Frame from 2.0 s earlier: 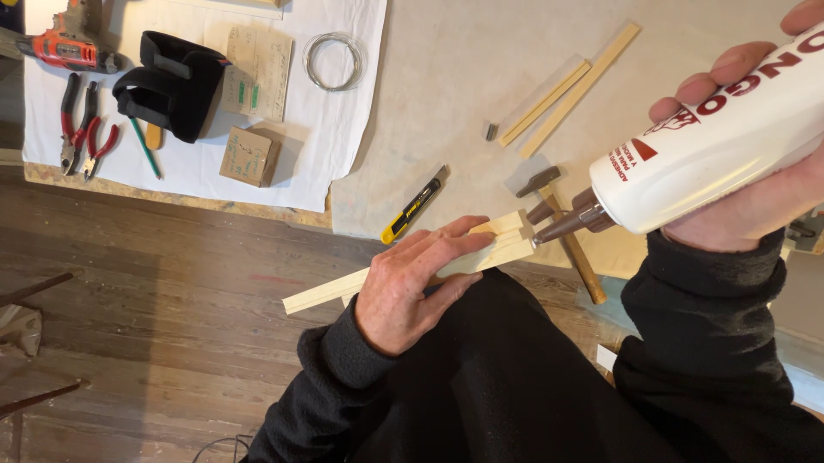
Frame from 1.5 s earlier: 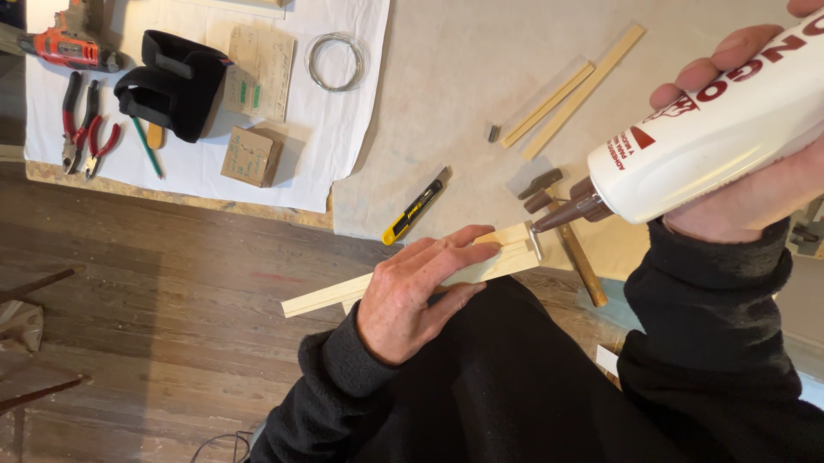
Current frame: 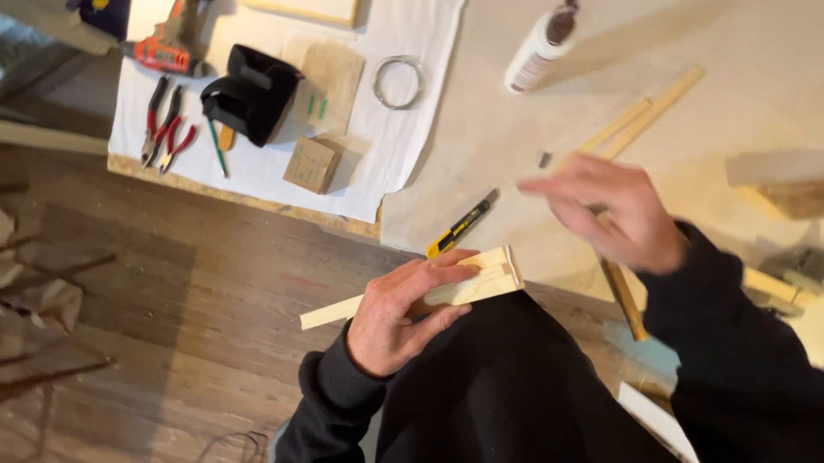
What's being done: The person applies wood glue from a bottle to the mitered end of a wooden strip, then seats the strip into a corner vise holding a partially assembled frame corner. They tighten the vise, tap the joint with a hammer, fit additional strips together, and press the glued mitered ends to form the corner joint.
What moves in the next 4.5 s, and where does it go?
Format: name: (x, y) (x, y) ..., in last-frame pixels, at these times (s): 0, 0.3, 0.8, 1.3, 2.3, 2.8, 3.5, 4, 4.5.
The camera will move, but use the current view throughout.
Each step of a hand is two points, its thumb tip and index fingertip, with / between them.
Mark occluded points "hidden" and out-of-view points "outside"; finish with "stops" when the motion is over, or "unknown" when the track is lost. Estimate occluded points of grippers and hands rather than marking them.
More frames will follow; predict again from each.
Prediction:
long mitered wooden strip: (358, 306) (418, 292) (492, 303) (503, 317) (500, 318) (495, 326) (498, 330) (500, 335) (504, 332)
short mitered wooden strip: (461, 291) (536, 311) (604, 335) (618, 352) (615, 350) (617, 337) (613, 337) (617, 350) (621, 349)
left hand: (461, 315)/(469, 273) (526, 339)/(547, 298) (589, 361)/(619, 321) (604, 379)/(630, 338) (601, 377)/(625, 335) (596, 354)/(633, 324) (596, 352)/(634, 321) (613, 377)/(629, 335) (614, 378)/(634, 336)
right hand: (553, 203)/(524, 189) (641, 302)/(607, 281) (696, 356)/(676, 356) (703, 344)/(679, 325) (727, 400)/(707, 396) (751, 403)/(684, 339) (746, 430)/(662, 345) (813, 423)/(701, 341) outside/(685, 338)

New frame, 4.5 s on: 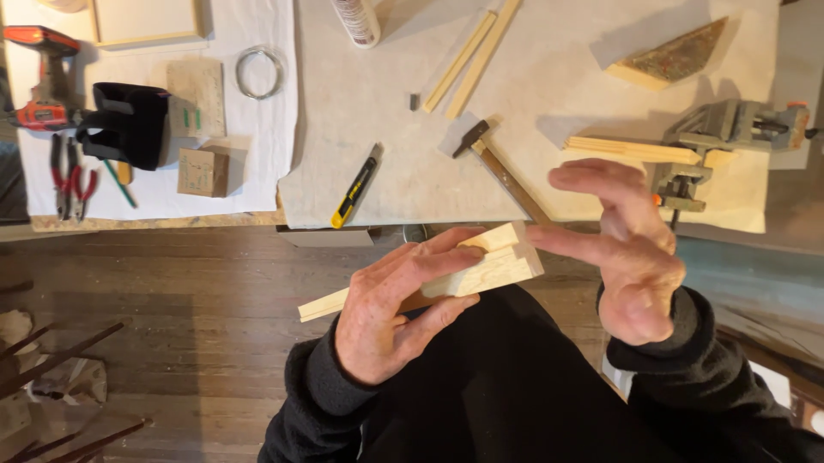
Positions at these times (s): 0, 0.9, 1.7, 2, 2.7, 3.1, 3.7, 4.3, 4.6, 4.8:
long mitered wooden strip: (342, 300) (336, 302) (340, 292) (348, 289) (474, 199) (571, 167) (740, 115) (714, 125) (718, 125) (726, 120)
short mitered wooden strip: (469, 278) (459, 273) (461, 246) (516, 211) (641, 225) (625, 196) outside (774, 118) (763, 122) (782, 116)
left hand: (473, 308)/(473, 261) (466, 306)/(462, 257) (463, 279)/(456, 236) (454, 257)/(457, 227) (561, 254)/(583, 258) (646, 281)/(640, 278) (723, 182)/(748, 170) (659, 175)/(657, 156) (640, 177)/(656, 156) (662, 171)/(662, 150)
right hand: (668, 315)/(532, 245) (604, 308)/(524, 258) (560, 262)/(513, 235) (466, 276)/(459, 252) (596, 230)/(592, 198) (617, 217)/(601, 155) (732, 124)/(735, 74) (709, 93)/(722, 112) (715, 87)/(727, 110) (723, 101)/(727, 99)

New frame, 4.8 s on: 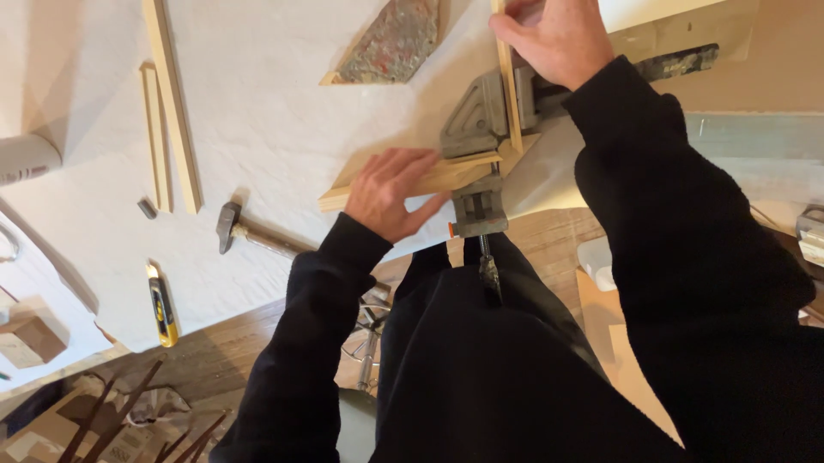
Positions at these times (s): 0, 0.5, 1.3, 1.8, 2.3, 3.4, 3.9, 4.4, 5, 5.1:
long mitered wooden strip: (506, 62) (512, 56) (516, 63) (524, 62) (525, 67) (525, 67) (526, 62) (529, 53) stops
short mitered wooden strip: (444, 176) (473, 175) (473, 175) (473, 175) (463, 164) (485, 168) (472, 148) (463, 159) stops
mottled triangular block: (391, 45) (418, 42) (489, 104) (481, 103) stops
left hand: (444, 185)/(435, 155) (387, 54)/(401, 11) (457, 121)/(472, 73) (458, 133)/(452, 84) (403, 183)/(420, 180) (442, 186)/(464, 175) (432, 177)/(463, 174) (458, 180)/(485, 177) (472, 179)/(495, 169) (471, 176)/(495, 169)
right hand: (500, 21)/(506, 13) (509, 31)/(516, 19) (517, 13)/(516, 17) (534, 21)/(533, 12) (582, 189)/(575, 180) (571, 98)/(587, 76) unknown

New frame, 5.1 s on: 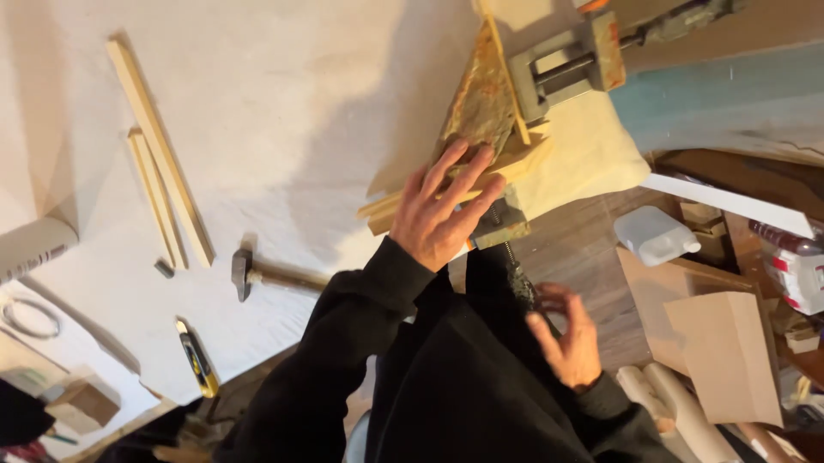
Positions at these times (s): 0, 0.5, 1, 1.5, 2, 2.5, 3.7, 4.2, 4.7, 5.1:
long mitered wooden strip: (500, 54) (500, 54) (500, 54) (500, 54) (500, 54) (500, 54) (500, 54) (462, 56) (443, 57) (433, 69)
short mitered wooden strip: (460, 184) (462, 187) (457, 192) (459, 191) (457, 193) (458, 199) (455, 193) (451, 222) (443, 219) (441, 223)
gray corner vise with screw handles: (523, 134) (526, 138) (518, 140) (516, 137) (512, 141) (510, 144) (495, 154) (495, 154) (495, 154) (502, 142)
left hand: (479, 188)/(503, 177) (480, 187)/(509, 178) (480, 188)/(505, 177) (477, 186)/(499, 178) (474, 192)/(495, 184) (483, 197)/(496, 184) (486, 194)/(491, 176) (492, 212)/(503, 163) stops
right hand: (527, 313)/(543, 284) (527, 306)/(530, 290) (543, 282)/(508, 297) (533, 297)/(530, 274) (540, 283)/(513, 284) (546, 269)/(507, 290) (575, 237)/(569, 251) unknown

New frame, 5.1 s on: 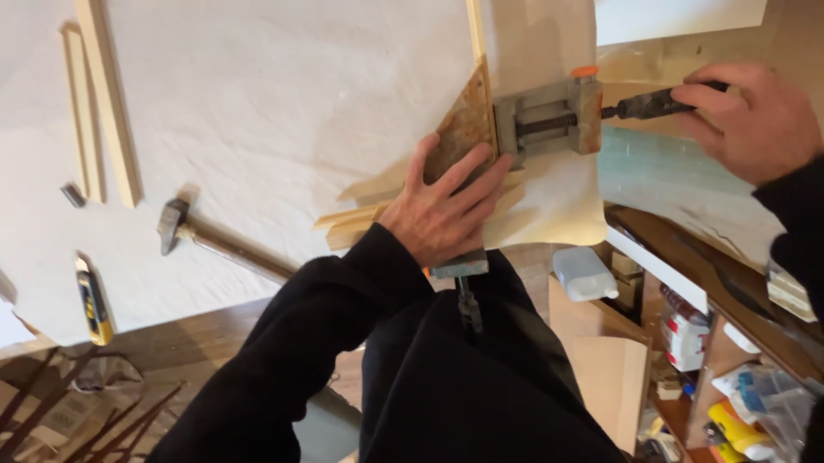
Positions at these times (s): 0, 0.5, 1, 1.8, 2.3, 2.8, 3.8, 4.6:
gray corner vise with screw handles: (507, 157) (513, 154) (505, 150) (499, 154) (504, 158) (495, 165) (480, 175) (480, 175)
left hand: (480, 223)/(493, 185) (479, 219)/(495, 185) (477, 217)/(490, 182) (475, 222)/(488, 185) (473, 225)/(490, 188) (468, 227)/(481, 191) (468, 231)/(484, 182) (451, 222)/(474, 179)
right hand: (686, 110)/(683, 93) (680, 107)/(682, 64) (684, 68)/(688, 97) (664, 100)/(669, 75) (671, 118)/(652, 83) (651, 108)/(661, 101) (543, 297)/(529, 315) (392, 250)/(476, 214)

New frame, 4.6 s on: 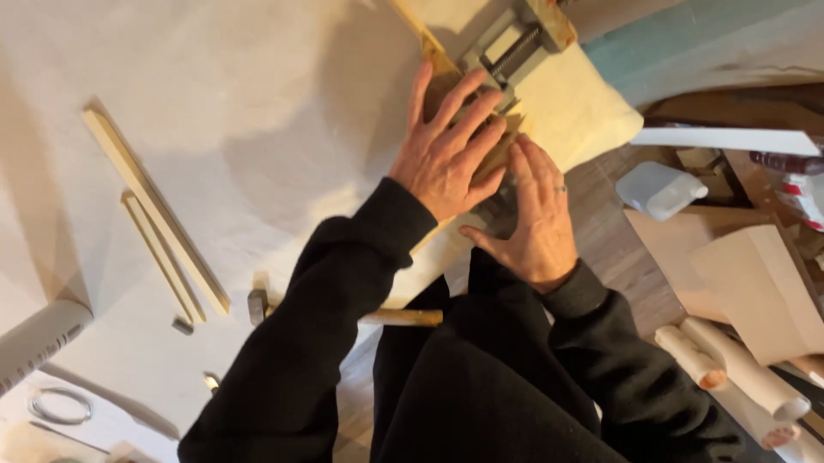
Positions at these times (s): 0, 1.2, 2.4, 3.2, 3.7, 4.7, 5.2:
long mitered wooden strip: (427, 36) (427, 36) (427, 36) (427, 36) (427, 36) (458, 92) (455, 90)
short mitered wooden strip: (474, 184) (451, 210) (451, 211) (451, 210) (454, 209) (443, 223) (435, 219)
left hand: (505, 166)/(503, 115) (406, 238)/(404, 224) (406, 236)/(408, 215) (404, 236)/(404, 215) (402, 239)/(401, 219) (401, 246)/(403, 224) (393, 245)/(400, 223)
right hand: (467, 221)/(523, 141) (475, 200)/(493, 158) (479, 197)/(496, 159) (478, 201)/(496, 155) (522, 169)/(517, 135) (506, 132)/(529, 133) (515, 133)/(526, 135)

